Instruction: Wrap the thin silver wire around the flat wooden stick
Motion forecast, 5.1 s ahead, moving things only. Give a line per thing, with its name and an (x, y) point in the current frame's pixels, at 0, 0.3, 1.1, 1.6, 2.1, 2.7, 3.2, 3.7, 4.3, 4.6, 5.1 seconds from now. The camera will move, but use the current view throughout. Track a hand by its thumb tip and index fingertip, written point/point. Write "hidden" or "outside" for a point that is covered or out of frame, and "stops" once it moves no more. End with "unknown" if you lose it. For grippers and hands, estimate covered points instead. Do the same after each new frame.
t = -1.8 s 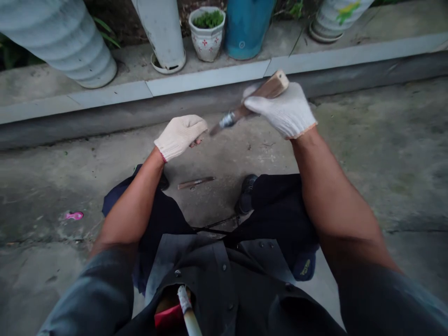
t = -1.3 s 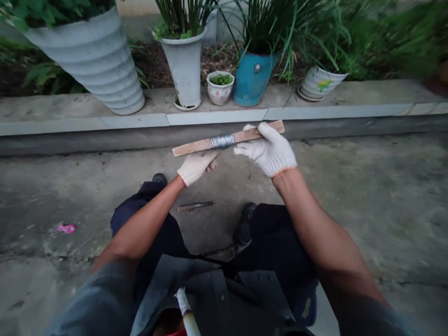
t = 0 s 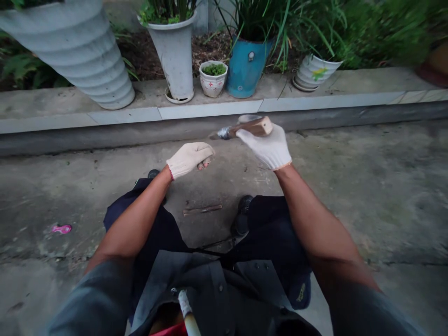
flat wooden stick with wire coil: (234, 131) (239, 152) (240, 135) (217, 133) (209, 143) (209, 145) (221, 131) (235, 155) (228, 137) (237, 139) (233, 172)
thin silver wire: (224, 133) (228, 161) (231, 139) (203, 136) (204, 142) (205, 143) (217, 130) (229, 161) (223, 137) (230, 141) (228, 176)
thin dark wooden stick: (202, 210) (201, 212) (202, 207) (201, 214) (198, 211) (212, 225) (195, 213) (199, 226) (200, 224) (212, 219) (213, 221)
left hand: (212, 152)/(213, 158) (210, 153)/(208, 159) (224, 150)/(221, 162) (189, 125)/(206, 150) (197, 131)/(194, 156) (201, 128)/(193, 156) (205, 152)/(207, 156) (209, 167)/(209, 172) (212, 156)/(215, 161) (214, 166)/(217, 168) (214, 168)/(209, 174)
right hand: (237, 132)/(241, 123) (248, 130)/(246, 135) (276, 104)/(260, 110) (245, 120)/(234, 114) (231, 165)/(230, 158) (213, 162)/(216, 157) (228, 142)/(230, 143) (246, 150)/(247, 151) (236, 149)/(242, 146) (251, 140)/(251, 140) (249, 176)/(248, 174)

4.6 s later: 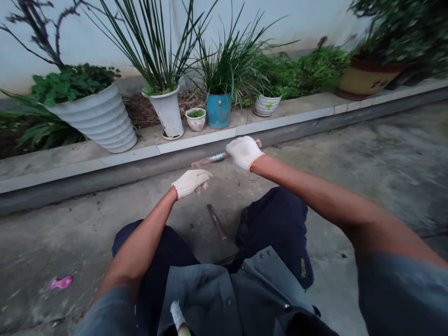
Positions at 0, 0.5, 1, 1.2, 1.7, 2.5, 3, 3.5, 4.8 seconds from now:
flat wooden stick with wire coil: (223, 156) (225, 180) (223, 152) (226, 164) (213, 150) (225, 174) (226, 161) (226, 173) (226, 151)
thin silver wire: (218, 158) (222, 183) (219, 152) (223, 167) (210, 149) (223, 175) (222, 160) (222, 173) (222, 149)
thin dark wooden stick: (216, 222) (218, 221) (213, 222) (213, 217) (212, 208) (215, 194) (215, 194) (213, 189) (206, 182)
left hand: (210, 177)/(213, 180) (210, 178)/(207, 184) (210, 175)/(212, 179) (206, 177)/(206, 183) (201, 165)/(202, 170) (210, 171)/(208, 177) (211, 173)/(211, 179) (212, 170)/(210, 177) (209, 171)/(209, 176)
right hand: (233, 155)/(233, 155) (238, 180)/(237, 179) (233, 153)/(235, 153) (235, 158)/(236, 161) (221, 159)/(225, 157) (233, 179)/(236, 175) (236, 161)/(236, 163) (232, 177)/(233, 175) (232, 156)/(233, 157)

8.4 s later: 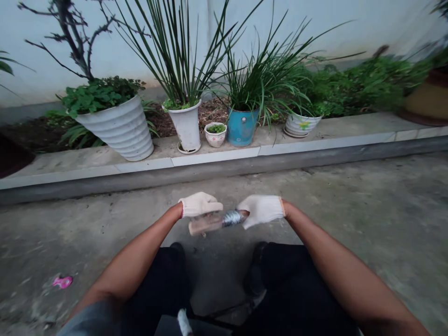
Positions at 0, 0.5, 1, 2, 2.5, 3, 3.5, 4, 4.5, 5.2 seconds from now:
flat wooden stick with wire coil: (235, 217) (235, 185) (225, 212) (234, 222) (230, 183) (239, 201) (236, 190) hidden hidden (232, 210)
thin silver wire: (232, 217) (231, 184) (222, 213) (230, 225) (226, 182) (232, 205) (232, 190) (234, 206) (238, 197) (228, 212)
thin dark wooden stick: (195, 231) (193, 234) (188, 242) (193, 247) (194, 250) (194, 249) (192, 255) (200, 266) (193, 259) (221, 247)
left hand: (223, 208)/(213, 214) (218, 203)/(214, 209) (211, 199)/(208, 202) (218, 209)/(215, 213) (219, 201)/(215, 206) (217, 203)/(214, 207) (227, 202)/(219, 211) (224, 208)/(218, 213) (225, 205)/(224, 210) (218, 198)/(211, 204)
right hand: (245, 225)/(248, 220) (246, 188)/(246, 189) (238, 212)/(237, 211) (249, 223)/(248, 221) (233, 195)/(237, 196) (248, 198)/(248, 202) (236, 204)/(242, 204) unknown

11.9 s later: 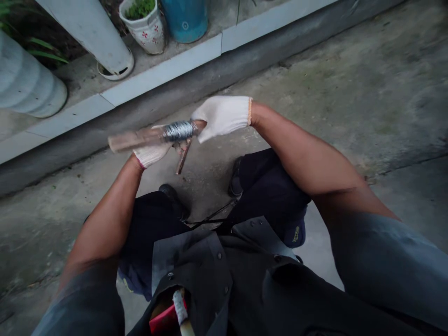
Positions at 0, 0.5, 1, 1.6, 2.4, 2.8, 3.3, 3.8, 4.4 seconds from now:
flat wooden stick with wire coil: hidden hidden (191, 140) (203, 119) (175, 106) (201, 116) (199, 131) (196, 150) (176, 106)
thin silver wire: (178, 131) (199, 123) (186, 142) (197, 123) (169, 104) (192, 119) (199, 147) (192, 151) (170, 105)
thin dark wooden stick: (183, 157) (188, 159) (185, 165) (188, 169) (187, 162) (181, 171) (186, 168) (190, 166) (174, 163)
left hand: (186, 134)/(186, 142) (183, 140)/(179, 149) (184, 137)/(182, 146) (183, 141)/(179, 148) (179, 127)/(180, 137) (183, 141)/(181, 148) (181, 146)/(177, 152) (180, 148)/(183, 147) (181, 133)/(183, 137)

